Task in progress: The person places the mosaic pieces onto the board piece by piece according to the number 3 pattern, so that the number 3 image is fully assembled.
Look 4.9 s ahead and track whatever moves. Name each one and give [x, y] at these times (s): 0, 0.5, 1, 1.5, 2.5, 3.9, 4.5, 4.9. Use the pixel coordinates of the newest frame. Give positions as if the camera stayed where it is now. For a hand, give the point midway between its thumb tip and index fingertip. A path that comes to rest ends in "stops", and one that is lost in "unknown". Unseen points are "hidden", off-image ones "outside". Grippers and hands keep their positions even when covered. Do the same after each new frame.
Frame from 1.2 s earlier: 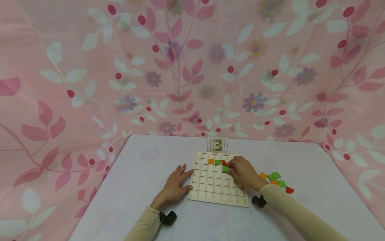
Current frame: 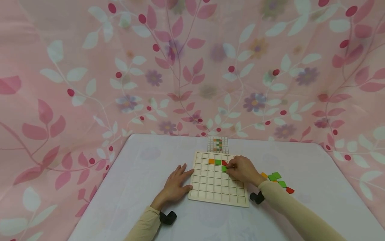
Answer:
orange square tile: [264, 175] [264, 175] [264, 175] [264, 175] hidden [264, 176] [251, 172] [240, 170]
right hand: [226, 171] [226, 171] [226, 172] [225, 171] [255, 172] [265, 178] [252, 174] [241, 171]

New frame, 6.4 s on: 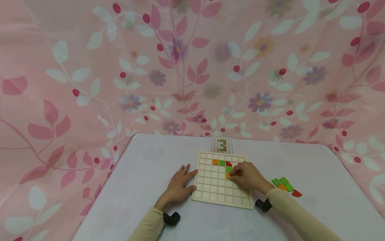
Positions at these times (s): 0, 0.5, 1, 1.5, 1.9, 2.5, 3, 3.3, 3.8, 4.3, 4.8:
green square tile: [284, 180] [284, 180] [284, 180] [284, 180] [284, 180] [285, 180] [282, 181] [280, 181] [281, 177] [281, 176] [271, 175]
right hand: [229, 179] [229, 179] [229, 178] [242, 176] [262, 176] [281, 181] [280, 183] [281, 183] [283, 181] [284, 180] [274, 178]

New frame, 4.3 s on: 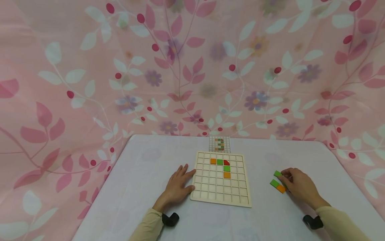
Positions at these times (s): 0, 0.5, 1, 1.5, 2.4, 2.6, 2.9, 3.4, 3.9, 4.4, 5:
green square tile: [278, 174] [268, 173] [253, 171] [240, 170] [220, 173] stops
right hand: [281, 178] [271, 176] [256, 174] [241, 171] [221, 175] [220, 175] [220, 176] [220, 177] [225, 174] [248, 171] [277, 184]

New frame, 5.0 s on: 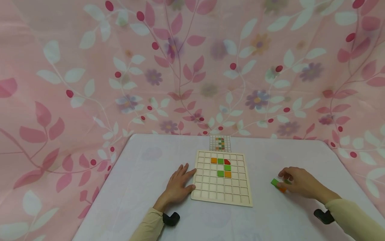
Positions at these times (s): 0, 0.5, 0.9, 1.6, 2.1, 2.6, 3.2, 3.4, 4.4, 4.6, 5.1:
green square tile: [275, 182] [275, 182] [274, 182] [265, 184] [255, 180] [241, 179] [231, 179] [228, 180] stops
orange square tile: [282, 189] [282, 187] [281, 187] [270, 188] stops
right hand: [278, 184] [279, 189] [276, 188] [266, 187] [257, 182] [242, 183] [232, 181] [230, 183] [230, 185] stops

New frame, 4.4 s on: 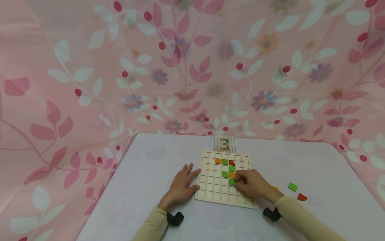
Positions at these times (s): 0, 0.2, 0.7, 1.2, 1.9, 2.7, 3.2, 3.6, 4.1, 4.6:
green square tile: [293, 187] [293, 187] [293, 187] [293, 187] [293, 188] [293, 189] [287, 192] stops
right hand: [235, 186] [234, 186] [234, 187] [236, 183] [278, 180] [289, 191] [285, 195] [293, 197] [299, 201] [296, 202]

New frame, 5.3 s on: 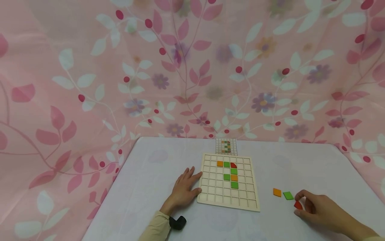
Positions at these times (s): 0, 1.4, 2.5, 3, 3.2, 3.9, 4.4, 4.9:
red quarter-circle tile: [298, 206] [290, 199] [259, 184] [247, 188] [245, 188] [237, 190] [235, 192] [234, 192]
right hand: [295, 208] [291, 205] [259, 188] [247, 192] [244, 192] [237, 194] stops

